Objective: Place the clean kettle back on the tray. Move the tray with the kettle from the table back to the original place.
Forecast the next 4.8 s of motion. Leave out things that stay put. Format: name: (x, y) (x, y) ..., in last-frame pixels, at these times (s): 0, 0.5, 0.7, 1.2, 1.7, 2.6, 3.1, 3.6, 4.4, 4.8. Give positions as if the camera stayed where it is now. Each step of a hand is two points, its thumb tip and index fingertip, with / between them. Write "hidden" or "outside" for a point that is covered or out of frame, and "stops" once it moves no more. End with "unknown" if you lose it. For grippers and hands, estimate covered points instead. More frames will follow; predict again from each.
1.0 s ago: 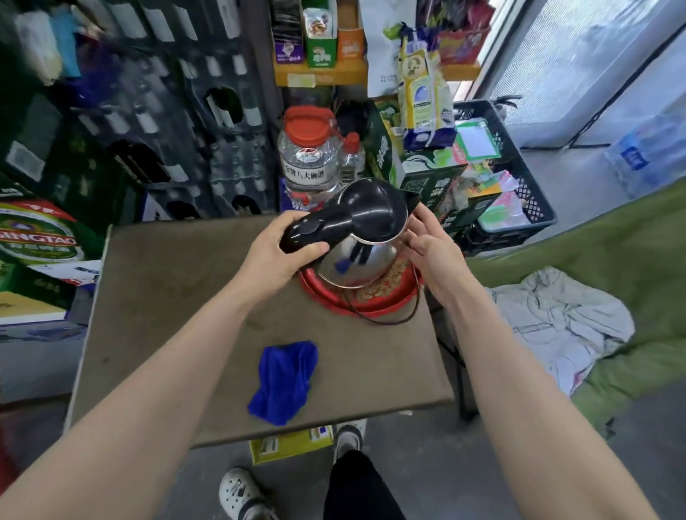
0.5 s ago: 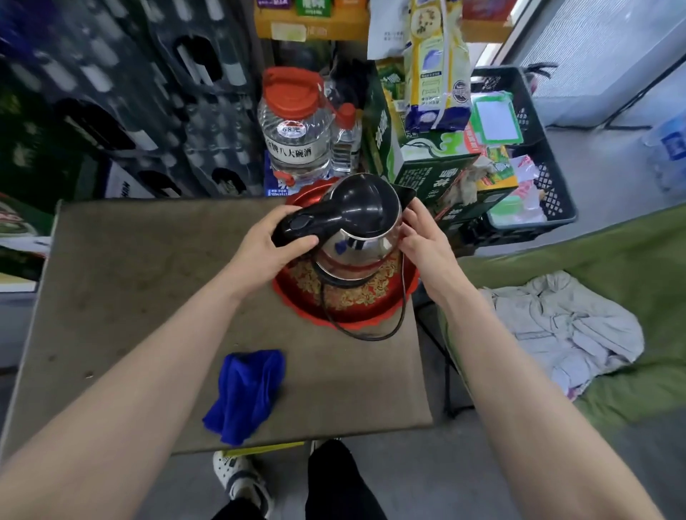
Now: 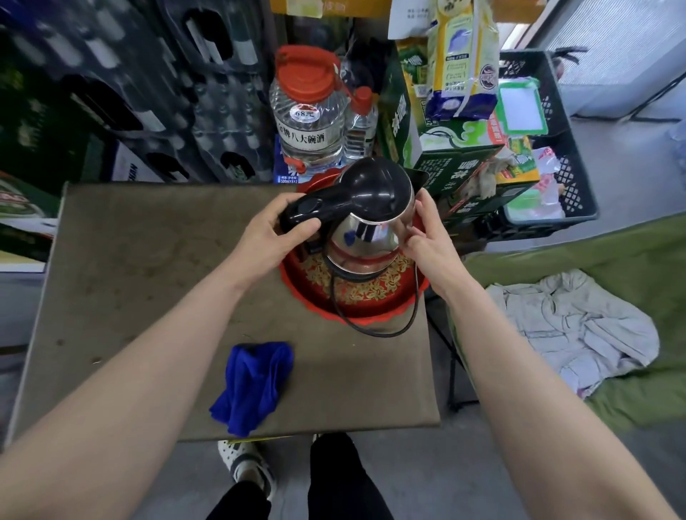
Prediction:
steel electric kettle with black lid and handle: (368, 214) (367, 217) (366, 212) (365, 206) (370, 218) (363, 224) (351, 231) (324, 244) outside outside
round red tray with gold pattern: (354, 253) (354, 253) (354, 253) (354, 253) (354, 253) (353, 248) (345, 253) (319, 269) outside outside
left hand: (319, 224)/(316, 205) (318, 229)/(314, 205) (320, 228)/(317, 207) (336, 253)/(351, 216) (359, 237)/(325, 155) (319, 290)/(287, 281) (279, 282)/(264, 251) (236, 302)/(222, 267) outside outside
right hand: (413, 249)/(409, 188) (410, 251)/(419, 192) (411, 244)/(411, 186) (341, 272)/(392, 216) (414, 252)/(418, 203) (429, 213)/(431, 202) (415, 225)/(420, 213) (396, 243)/(395, 221) outside outside

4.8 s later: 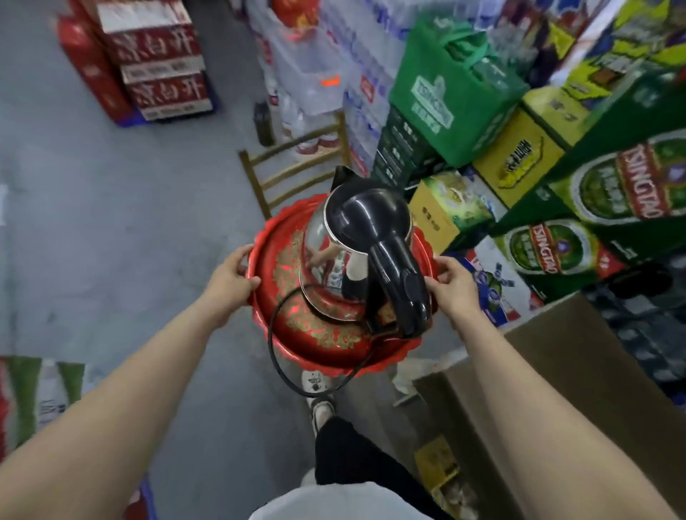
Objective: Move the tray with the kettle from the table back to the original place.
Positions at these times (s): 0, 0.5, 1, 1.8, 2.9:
steel electric kettle with black lid and handle: (357, 244) (226, 118) (152, 47) outside (145, 12)
round red tray with gold pattern: (341, 284) (216, 148) (139, 62) outside outside
left hand: (255, 281)/(257, 246) (143, 166)/(132, 143) (75, 71)/(71, 55) outside (102, 11)/(102, 2)
right hand: (426, 275)/(431, 258) (287, 134)/(291, 122) (203, 58)/(209, 51) outside (171, 11)/(177, 10)

